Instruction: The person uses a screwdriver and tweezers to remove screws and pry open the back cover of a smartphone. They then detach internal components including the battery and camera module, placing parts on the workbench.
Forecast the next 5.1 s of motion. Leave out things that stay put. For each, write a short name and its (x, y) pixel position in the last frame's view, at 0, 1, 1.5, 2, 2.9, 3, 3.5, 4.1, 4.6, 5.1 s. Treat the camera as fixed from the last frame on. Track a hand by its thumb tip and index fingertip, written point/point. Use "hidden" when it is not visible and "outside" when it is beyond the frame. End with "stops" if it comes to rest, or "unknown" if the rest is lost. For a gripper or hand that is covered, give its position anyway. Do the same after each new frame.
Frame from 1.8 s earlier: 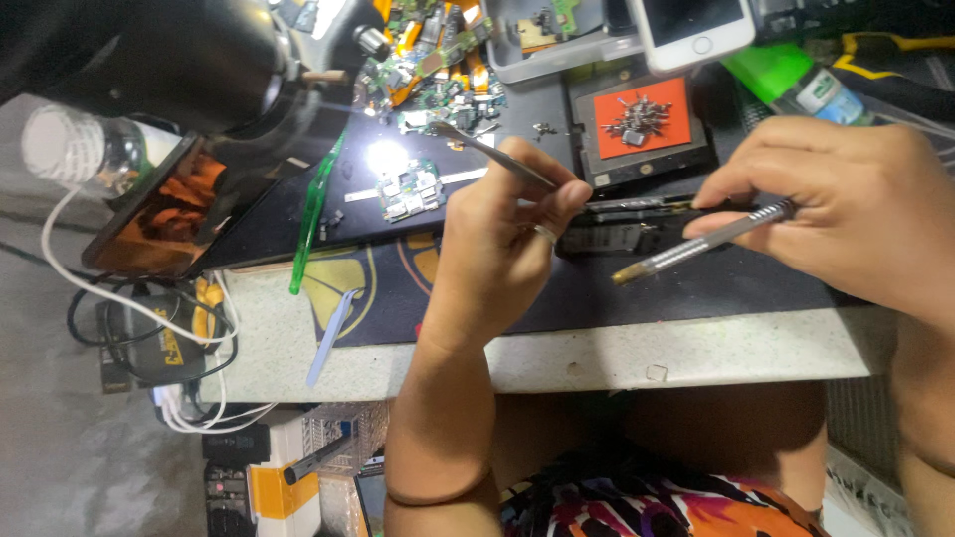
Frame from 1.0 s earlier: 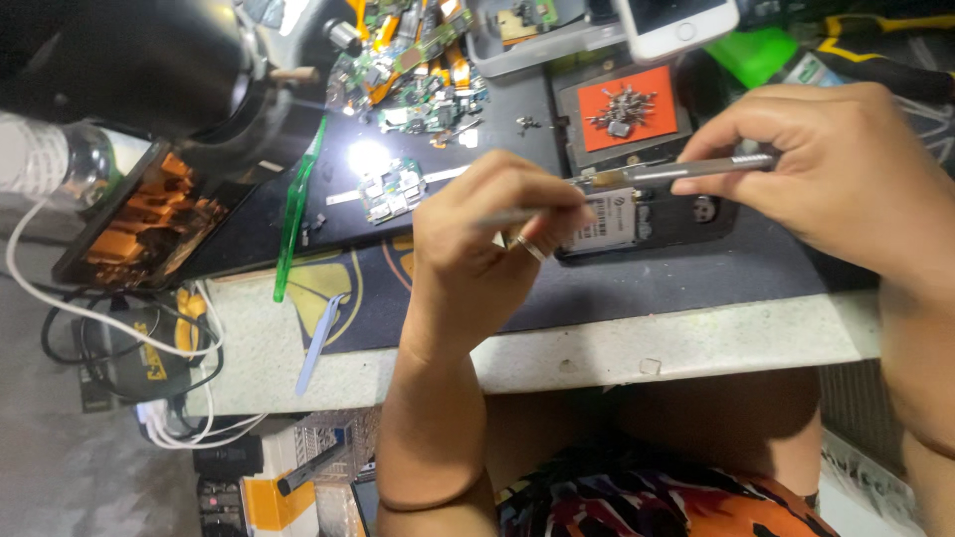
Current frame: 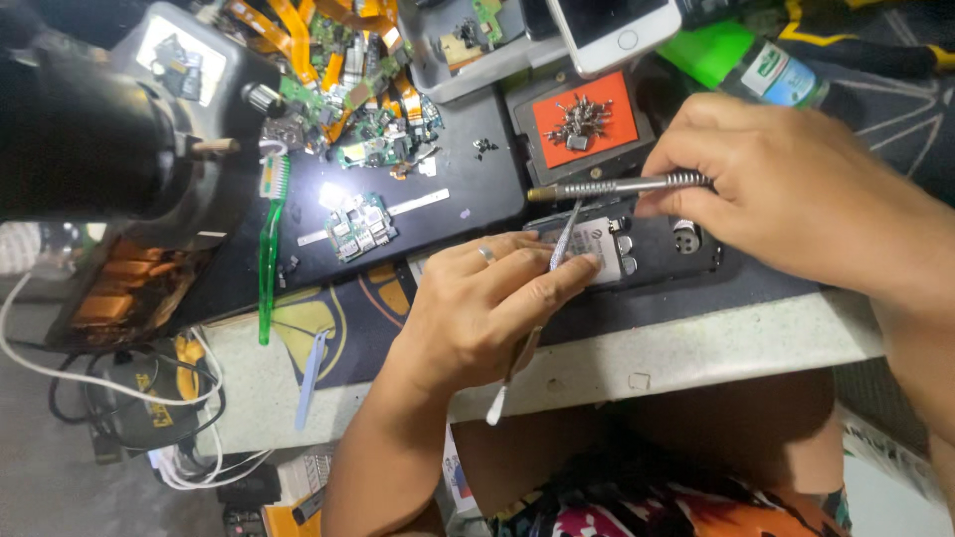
black smartphone with white barcode label: (624, 242) (606, 234) (619, 220) (621, 270) (611, 266) (601, 252) (614, 257) (600, 267) (601, 265) (612, 261)
flat metal pry tool: (540, 306) (555, 237) (555, 221) (493, 293) (490, 277) (483, 274) (536, 280) (491, 277) (476, 301) (488, 300)
small brush with ribbed metal handle: (624, 185) (635, 192) (650, 222) (711, 327) (690, 313) (679, 260) (679, 149) (642, 213) (648, 201) (649, 213)
left hand: (568, 282)/(591, 258) (578, 287)/(565, 243) (573, 280)/(559, 261) (529, 293)/(498, 287) (517, 282)/(495, 274) (515, 268)/(498, 264) (562, 336)/(543, 304) (546, 320)/(505, 270) (556, 351)/(509, 283) (539, 324)/(515, 284)
right hand: (663, 197)/(660, 170) (636, 223)/(643, 192) (667, 271)/(668, 236) (739, 318)/(705, 303) (713, 300)/(684, 273) (712, 266)/(697, 249) (654, 194)/(637, 195) (691, 312)/(610, 207) (685, 280)/(639, 208) (681, 273)/(649, 219)

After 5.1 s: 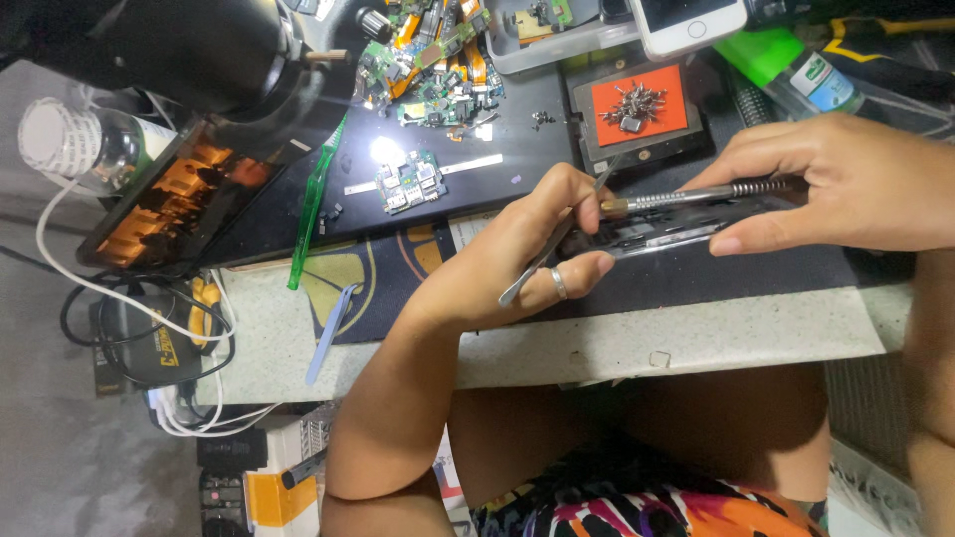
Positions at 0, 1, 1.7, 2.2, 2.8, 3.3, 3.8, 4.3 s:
black smartphone with white barcode label: (668, 227) (663, 244) (658, 255) (660, 240) (656, 236) (660, 245) (664, 250) (642, 228)
flat metal pry tool: (558, 239) (520, 384) (552, 397) (603, 400) (467, 375) (485, 367) (518, 408) hidden
small brush with ribbed metal handle: (698, 195) (688, 202) (678, 217) (678, 210) (680, 199) (684, 210) (683, 219) (669, 186)
left hand: (607, 265)/(586, 226) (577, 359)/(552, 334) (605, 353)/(580, 341) (624, 345)/(607, 364) (503, 349)/(489, 330) (520, 349)/(508, 331) (569, 360)/(542, 349) (566, 314)/(498, 267)
right hand: (725, 254)/(695, 204) (708, 266)/(703, 217) (708, 291)/(680, 218) (706, 277)/(693, 213) (707, 264)/(699, 208) (712, 273)/(695, 212) (722, 282)/(694, 213) (711, 242)/(686, 202)

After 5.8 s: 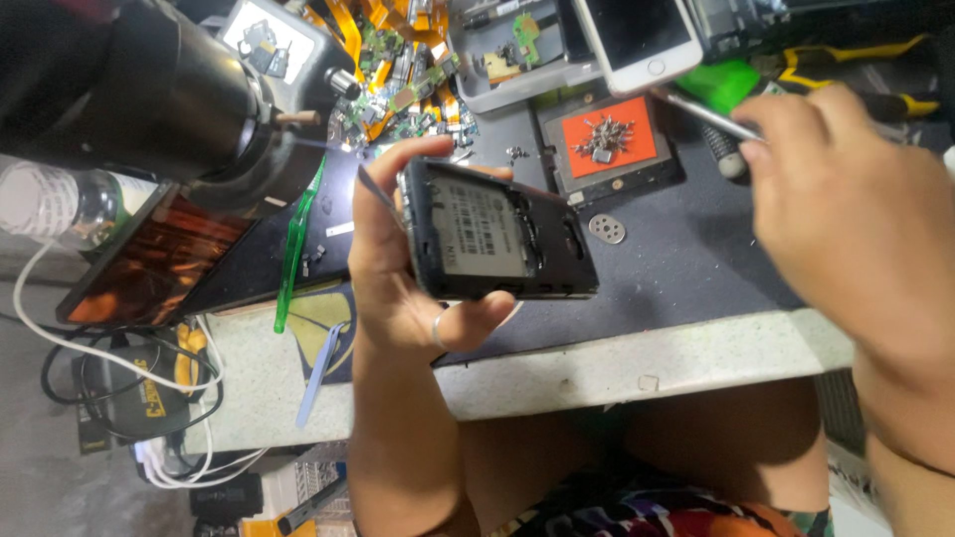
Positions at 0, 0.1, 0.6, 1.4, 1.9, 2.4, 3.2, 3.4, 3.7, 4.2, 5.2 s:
black smartphone with white barcode label: (500, 231) (505, 230) (529, 243) (553, 264) (547, 267) (551, 267) (579, 273) (592, 253) (602, 225) (602, 221) (597, 219)
flat metal pry tool: (380, 194) (389, 196) (451, 230) (507, 243) (501, 243) (507, 247) (526, 248) (480, 274) (377, 330) (448, 356) (431, 336)
small brush with ribbed metal handle: (716, 119) (695, 106) (671, 122) (685, 168) (685, 168) (685, 168) (685, 168) (685, 168) hidden hidden hidden
left hand: (505, 302)/(435, 147) (518, 300)/(444, 144) (547, 312)/(486, 160) (561, 340)/(543, 204) (555, 341)/(542, 199) (566, 335)/(542, 207) (585, 350)/(545, 213) (549, 309)/(520, 217) (354, 362)/(453, 282) (500, 337)/(484, 297) (500, 293)/(484, 270)
right hand: (747, 148)/(750, 126) (729, 145)/(735, 128) (701, 176)/(699, 165) (623, 240)/(635, 239) (746, 173)/(770, 149) (733, 218)/(762, 102) (582, 338)/(577, 257) (572, 314)/(588, 231) (572, 284)/(608, 183) (568, 261)/(614, 156) (563, 262)/(605, 166)

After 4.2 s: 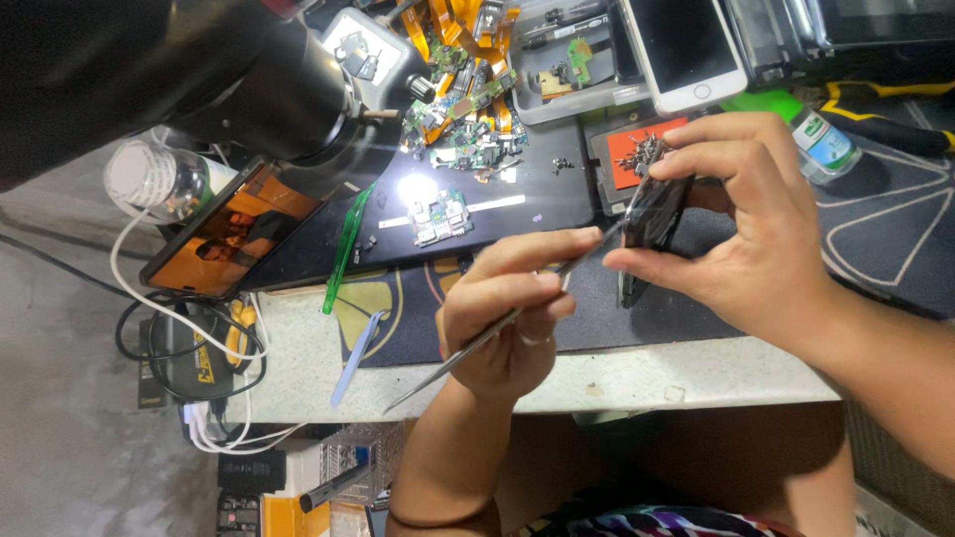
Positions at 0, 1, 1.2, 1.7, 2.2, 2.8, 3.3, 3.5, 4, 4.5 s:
black smartphone with white barcode label: (648, 221) (643, 219) (641, 220) (642, 220) (640, 224) (633, 221) (632, 219) (633, 216) stops
flat metal pry tool: (504, 321) (486, 306) (480, 241) (525, 341) (474, 255) (502, 310) (493, 276) (485, 256) (578, 350) (504, 275)
left hand: (554, 308)/(541, 272) (553, 273)/(539, 252) (520, 237)/(512, 233) (587, 301)/(556, 278) (527, 255)/(509, 244) (580, 280)/(547, 267) (558, 252)/(529, 243) (549, 246)/(524, 229) (622, 269)/(595, 271) (564, 251)/(538, 240)
right hand: (611, 256)/(665, 161) (606, 257)/(656, 170) (604, 267)/(651, 175) (610, 274)/(649, 196) (605, 280)/(639, 201) (613, 271)/(627, 194) (613, 254)/(625, 172) stops

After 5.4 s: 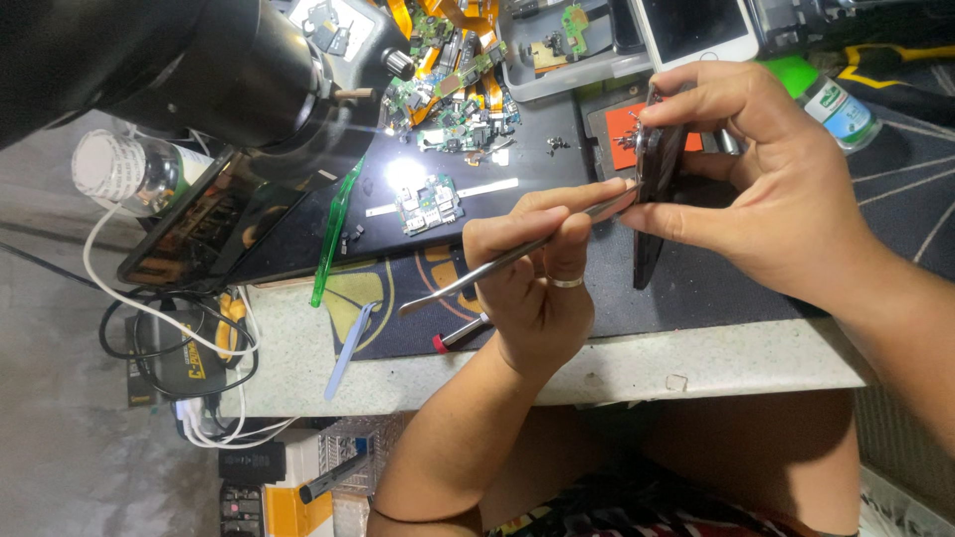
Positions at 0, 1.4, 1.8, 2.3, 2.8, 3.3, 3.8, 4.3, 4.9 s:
black smartphone with white barcode label: (657, 182) (653, 189) (645, 194) (644, 198) (647, 192) (664, 227) (680, 221) (693, 240) (696, 234)
flat metal pry tool: (515, 254) (504, 269) (483, 234) (508, 303) (522, 266) (506, 178) (522, 169) (531, 172) (540, 176)
left hand: (581, 232)/(552, 213) (572, 237)/(544, 226) (554, 221)/(523, 212) (597, 254)/(567, 242) (590, 231)/(557, 221) (529, 163)/(526, 161) (548, 150)/(547, 152) (556, 156)/(555, 160) (561, 159)/(558, 164)
right hand: (636, 220)/(654, 123) (620, 231)/(659, 137) (621, 246)/(641, 158) (624, 259)/(636, 176) (622, 237)/(634, 144) (663, 164)/(654, 122) (682, 143)/(675, 114) (690, 151)/(681, 128) (699, 153)/(687, 130)

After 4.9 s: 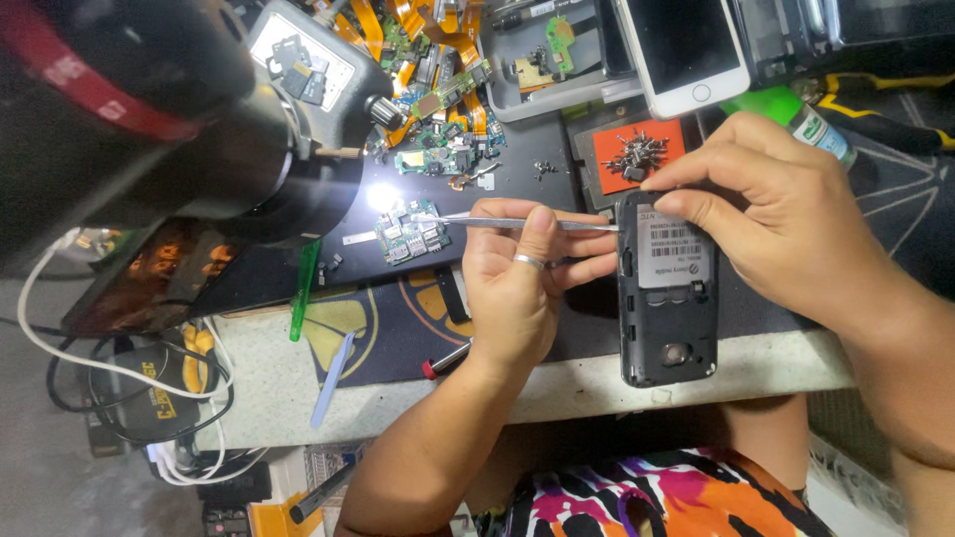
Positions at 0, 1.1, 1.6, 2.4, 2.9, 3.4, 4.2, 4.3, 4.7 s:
black smartphone with white barcode label: (668, 283) (655, 281) (649, 283) (647, 297) (646, 291) (665, 281) (662, 279) (661, 280) (661, 287)
flat metal pry tool: (518, 224) (547, 326) (599, 384) (547, 357) (547, 357) (547, 357) hidden hidden hidden
precision screwdriver with red cap: (451, 359) (451, 359) (451, 359) (474, 367) (503, 402) (602, 329) (617, 337) (621, 334) (626, 332)
left hand: (539, 208)/(534, 208) (531, 327)/(544, 290) (565, 386)/(585, 356) (445, 385)/(448, 353) (501, 364)/(495, 352) (548, 296)/(544, 290) (618, 327)/(620, 325) (615, 324)/(622, 319) (609, 302)/(620, 315)
right hand: (671, 205)/(660, 182) (654, 215)/(651, 191) (656, 217)/(653, 196) (661, 234)/(666, 217) (645, 229)/(654, 217) (653, 215)/(659, 201) (652, 214)/(659, 196) (651, 213)/(660, 198) (646, 217)/(653, 206)

